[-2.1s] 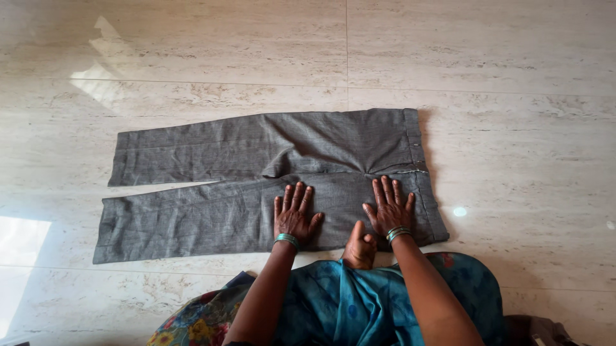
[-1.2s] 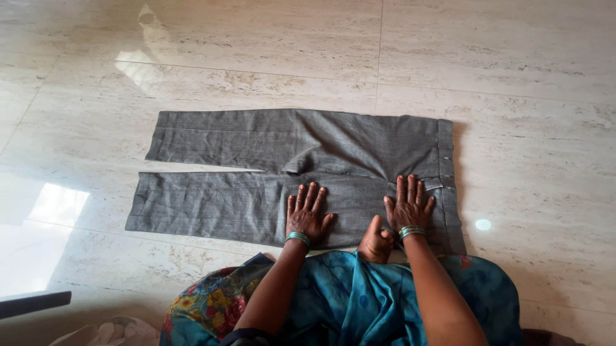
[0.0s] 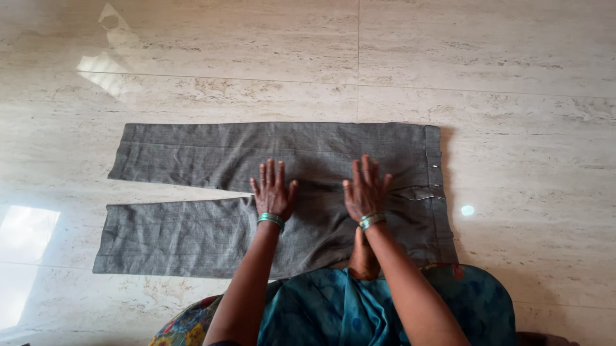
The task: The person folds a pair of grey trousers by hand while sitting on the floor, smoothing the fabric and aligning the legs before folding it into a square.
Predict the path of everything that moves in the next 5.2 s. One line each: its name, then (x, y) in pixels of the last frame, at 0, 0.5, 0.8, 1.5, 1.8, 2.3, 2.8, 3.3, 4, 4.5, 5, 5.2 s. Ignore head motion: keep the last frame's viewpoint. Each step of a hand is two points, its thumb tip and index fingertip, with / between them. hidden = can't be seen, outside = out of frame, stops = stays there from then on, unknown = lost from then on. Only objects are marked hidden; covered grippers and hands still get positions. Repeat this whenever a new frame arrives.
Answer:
left hand: (293, 183)/(279, 162) (305, 191)/(294, 167) (307, 192)/(296, 168) (304, 190)/(293, 166) (301, 191)/(289, 167) (297, 193)/(284, 172) (203, 169)/(182, 156) (260, 158)/(238, 143) (206, 141)/(186, 127) (227, 175)/(201, 163) (264, 210)/(248, 185) (238, 217)/(214, 199)
right hand: (345, 180)/(357, 161) (372, 154)/(387, 134) (411, 142)/(428, 125) (394, 133)/(414, 115) (349, 184)/(363, 160) (371, 189)/(392, 171) stops

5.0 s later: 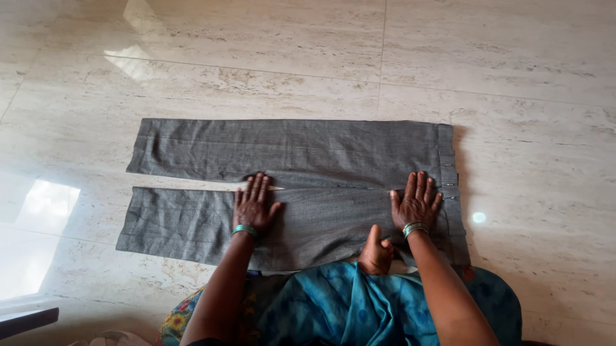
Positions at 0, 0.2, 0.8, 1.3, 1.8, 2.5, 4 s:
left hand: (279, 203)/(264, 177) (253, 208)/(231, 189) (328, 237)/(321, 207) (325, 242)/(317, 211) (286, 209)/(267, 187) (198, 215)/(170, 204) (277, 211)/(266, 184)
right hand: (393, 191)/(415, 173) (391, 190)/(412, 173) (408, 185)/(423, 166) (422, 196)/(445, 177) (403, 208)/(429, 190) (396, 229)/(428, 194) (397, 228)/(431, 195)

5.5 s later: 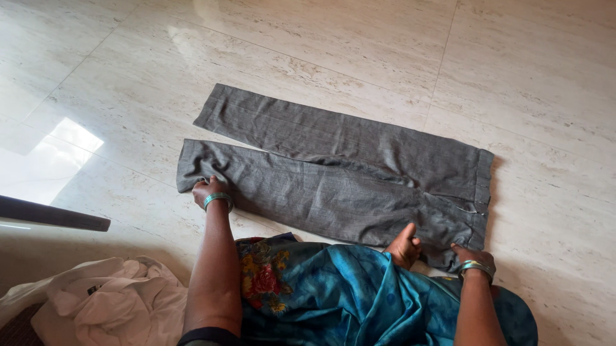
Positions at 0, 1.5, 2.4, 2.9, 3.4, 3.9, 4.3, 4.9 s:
grey trousers: (342, 173) (357, 230) (353, 174) (349, 178) (343, 197) (339, 197) (337, 195) (329, 185)
left hand: (213, 176)/(206, 183) (157, 187)/(152, 191) (256, 151)/(247, 140) (271, 163)/(260, 144) (232, 178)/(223, 174) (202, 165)/(183, 159) (194, 159)/(186, 164) (165, 154)/(160, 155)
right hand: (451, 243)/(472, 261) (526, 298)/(528, 289) (484, 235)/(507, 251) (464, 234)/(484, 238) (472, 225)/(491, 221) (434, 231)/(453, 212) stops

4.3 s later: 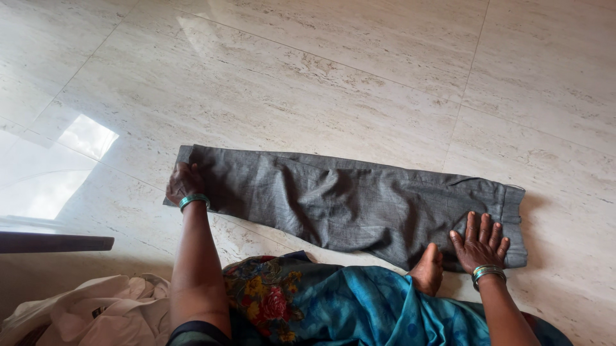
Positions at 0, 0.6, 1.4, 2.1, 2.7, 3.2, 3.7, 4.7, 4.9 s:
grey trousers: (346, 204) (338, 194) (375, 200) stops
left hand: (194, 165)/(187, 171) (163, 163)/(158, 164) (375, 213)/(361, 186) (355, 207)/(336, 179) (354, 208)/(337, 182) (353, 208)/(335, 181) (356, 213)/(339, 186) (230, 156)/(228, 148) (230, 152)/(227, 147)
right hand: (453, 231)/(474, 212) (453, 230)/(474, 210) (448, 224)/(468, 205) (421, 215)/(431, 190) (473, 194)/(490, 177) (422, 210)/(434, 187) (450, 211)/(472, 193) (446, 229)/(464, 207) (447, 230)/(464, 208)

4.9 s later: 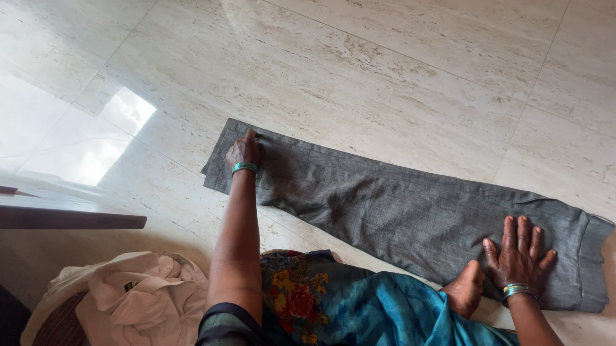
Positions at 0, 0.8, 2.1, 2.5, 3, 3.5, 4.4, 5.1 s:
left hand: (256, 141)/(253, 136) (239, 138)/(235, 130) (330, 154)/(318, 127) (369, 195)/(363, 165) (270, 153)/(255, 132) (261, 146)/(238, 132) (249, 160)/(223, 151) (372, 188)/(365, 159)
right hand: (486, 240)/(512, 217) (487, 241)/(513, 218) (486, 242)/(512, 219) (484, 240)/(510, 218) (484, 244)/(510, 222) (484, 245)/(510, 222) (478, 239)/(505, 216) (516, 212)/(545, 192)

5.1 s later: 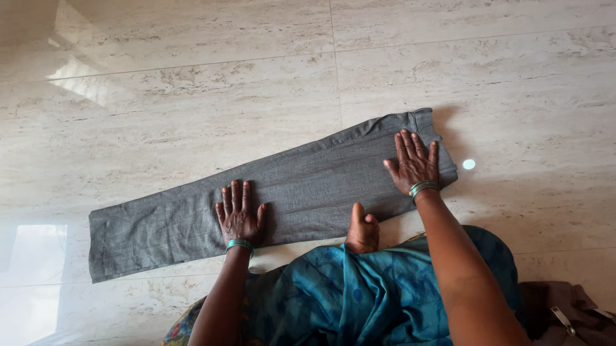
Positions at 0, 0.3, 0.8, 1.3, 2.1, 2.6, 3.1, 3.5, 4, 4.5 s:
left hand: (263, 203)/(244, 181) (265, 205)/(246, 182) (221, 219)/(193, 203) (213, 222)/(187, 209) (251, 216)/(232, 191) (149, 231)/(119, 227) (200, 198)/(175, 183) (132, 213)/(107, 204) (169, 200)/(136, 198) (152, 211)/(119, 207)
right hand: (385, 160)/(396, 133) (404, 153)/(423, 128) (375, 189)/(387, 159) (374, 205)/(379, 171) (370, 200)/(388, 171) stops

